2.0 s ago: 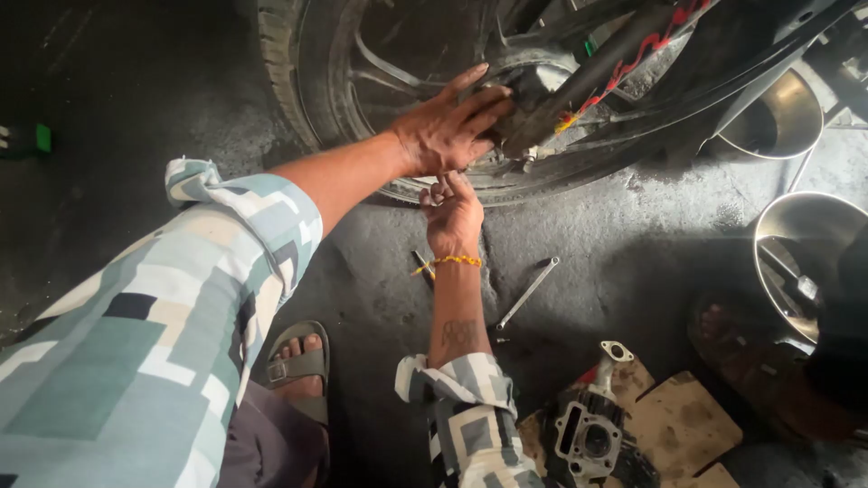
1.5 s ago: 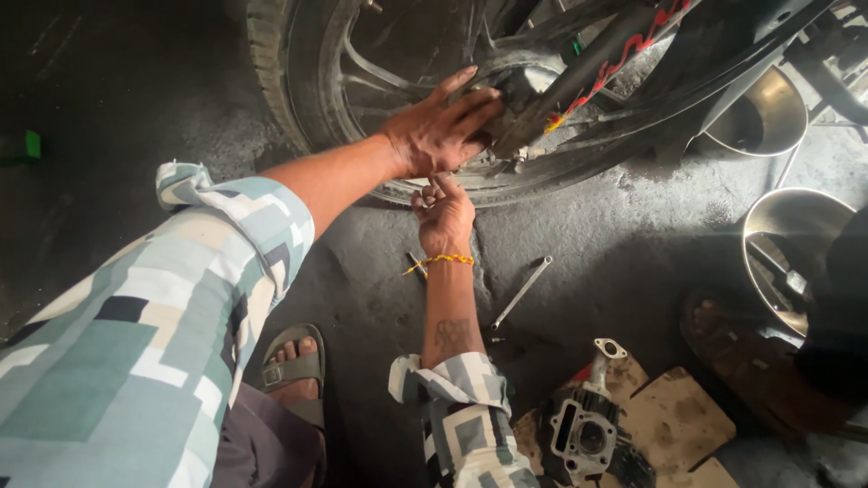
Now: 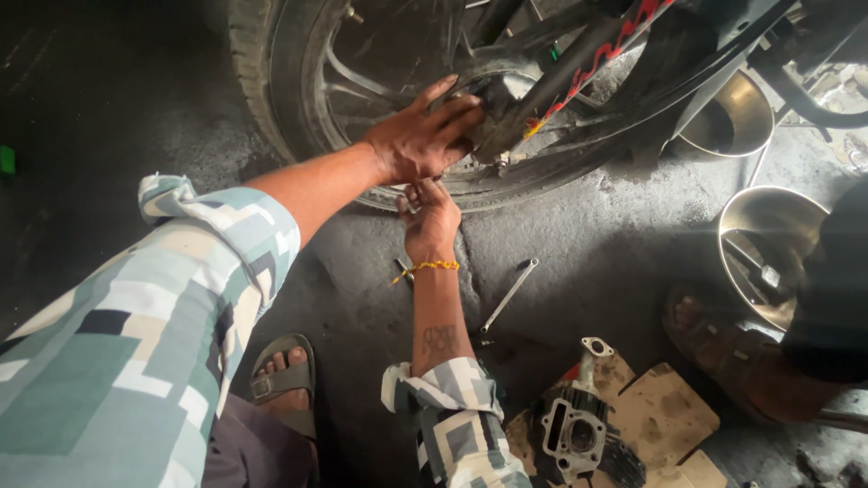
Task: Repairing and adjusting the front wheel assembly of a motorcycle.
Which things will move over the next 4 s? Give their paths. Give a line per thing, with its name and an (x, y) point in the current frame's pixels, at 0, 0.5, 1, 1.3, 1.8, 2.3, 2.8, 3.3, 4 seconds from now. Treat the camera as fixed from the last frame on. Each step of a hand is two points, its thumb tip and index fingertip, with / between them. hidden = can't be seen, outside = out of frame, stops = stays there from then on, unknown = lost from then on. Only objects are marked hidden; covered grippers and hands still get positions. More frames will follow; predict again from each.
right hand: (424, 179)/(426, 178) (433, 180)/(428, 182) (426, 179)/(428, 183) (428, 179)/(426, 185) (424, 179)/(423, 180) (427, 184)/(426, 189) (422, 188)/(428, 185) (429, 188)/(436, 196) (429, 185)/(429, 191)

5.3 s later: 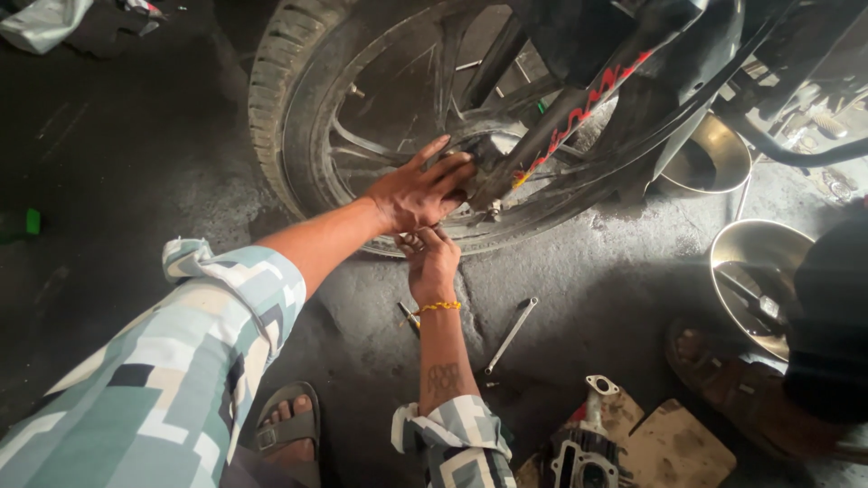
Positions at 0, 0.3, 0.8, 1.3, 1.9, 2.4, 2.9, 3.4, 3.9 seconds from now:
left hand: (453, 205)/(456, 196) (452, 205)/(458, 193) (455, 207)/(459, 192) (454, 204)/(462, 192) (454, 205)/(459, 187) (456, 204)/(462, 178) (457, 203)/(463, 174) (452, 205)/(455, 189) (455, 203)/(462, 176)

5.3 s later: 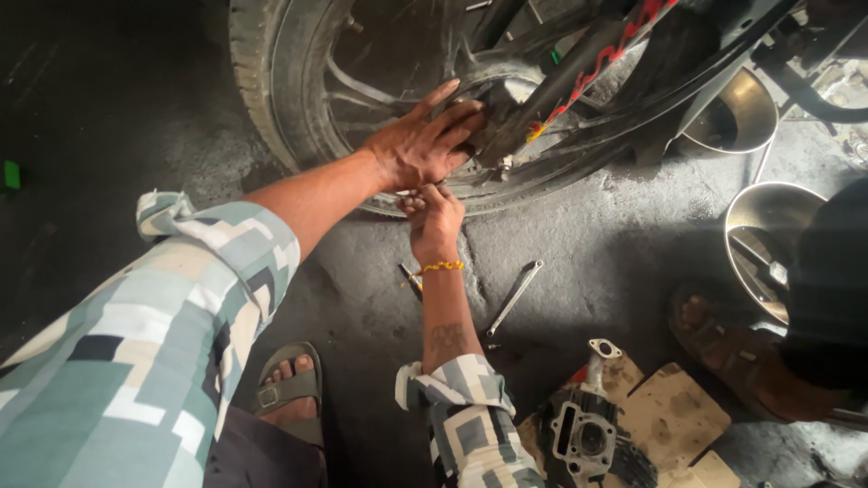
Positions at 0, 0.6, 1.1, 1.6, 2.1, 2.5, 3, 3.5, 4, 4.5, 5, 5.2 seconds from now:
small metal brake adjuster nut: (433, 187) (432, 186) (435, 188) (431, 187) (436, 184) (441, 181) (441, 180) (434, 182) (437, 180) (442, 180) stops
right hand: (424, 182)/(425, 186) (423, 185)/(421, 187) (419, 183)/(421, 187) (421, 181)/(422, 185) (424, 176)/(421, 177) (436, 177)/(438, 168) (441, 175)/(441, 165) (422, 179)/(432, 171) (425, 179)/(436, 169) (425, 171)/(433, 164) stops

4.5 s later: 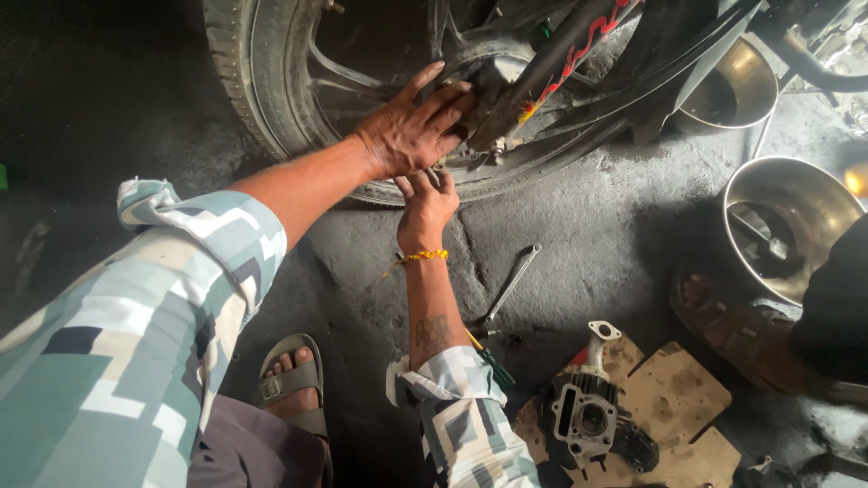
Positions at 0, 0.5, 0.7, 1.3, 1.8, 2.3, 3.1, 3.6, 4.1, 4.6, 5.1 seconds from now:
right hand: (416, 167)/(425, 159) (411, 168)/(425, 168) (413, 166)/(425, 164) (413, 169)/(423, 159) (429, 168)/(432, 158) (439, 166)/(435, 161) (436, 174)/(437, 169) (442, 171)/(427, 143) (454, 168)/(436, 140) (453, 163)/(446, 153) (450, 157)/(443, 160)

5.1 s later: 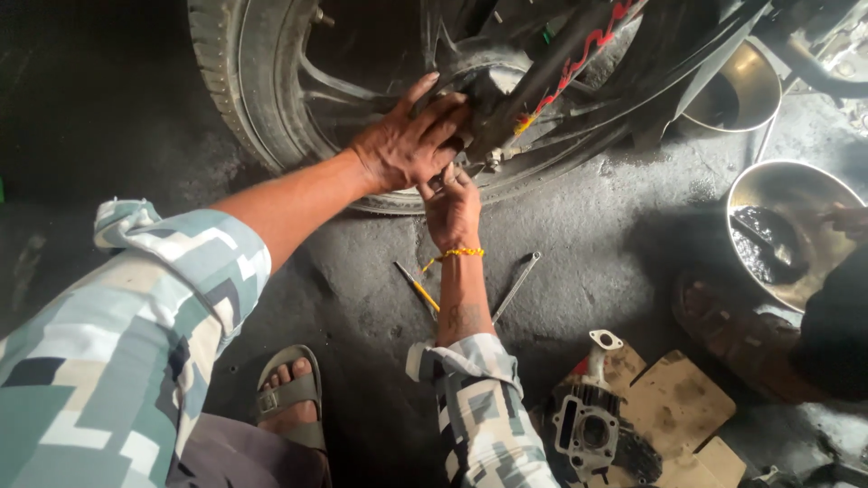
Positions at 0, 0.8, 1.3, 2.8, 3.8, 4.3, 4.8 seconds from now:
small metal brake adjuster nut: (442, 178) (423, 181) stops
left hand: (446, 161)/(464, 132) (443, 153)/(458, 134) (438, 154)/(453, 133) (438, 154)/(440, 133) (438, 148)/(436, 144) (431, 145)/(436, 140) (436, 150)/(439, 144)
right hand: (452, 163)/(445, 166) (415, 175)/(410, 171) (406, 175)/(403, 167) (412, 163)/(404, 164) (416, 164)/(412, 170) stops

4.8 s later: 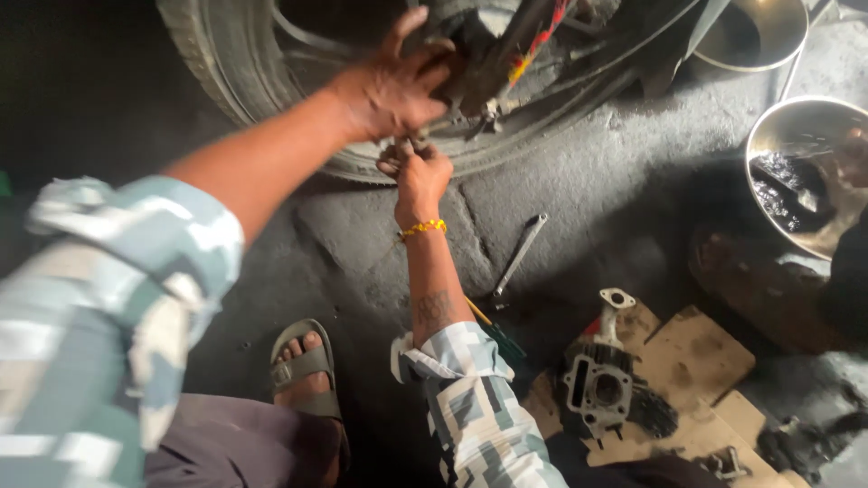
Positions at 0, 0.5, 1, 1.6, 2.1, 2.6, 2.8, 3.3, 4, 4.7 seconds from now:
small metal brake adjuster nut: (416, 145) (417, 143) (417, 143) (418, 141) (420, 143) (419, 137) (421, 138) (415, 134) (426, 131) (424, 132)
left hand: (424, 116)/(428, 109) (430, 115)/(435, 105) (435, 110)/(432, 99) (433, 113)/(426, 100) (439, 115)/(432, 105) (411, 104)/(416, 107) (415, 118)/(425, 117) (423, 111)/(421, 104) (418, 108)/(416, 108) (426, 107)/(427, 104)
right hand: (402, 134)/(399, 141) (402, 133)/(398, 137) (403, 135)/(403, 139) (404, 132)/(400, 139) (406, 136)/(402, 139) (405, 133)/(406, 129) (405, 130)/(410, 127) (432, 136)/(420, 125) (444, 117)/(430, 109) (437, 126)/(427, 116)

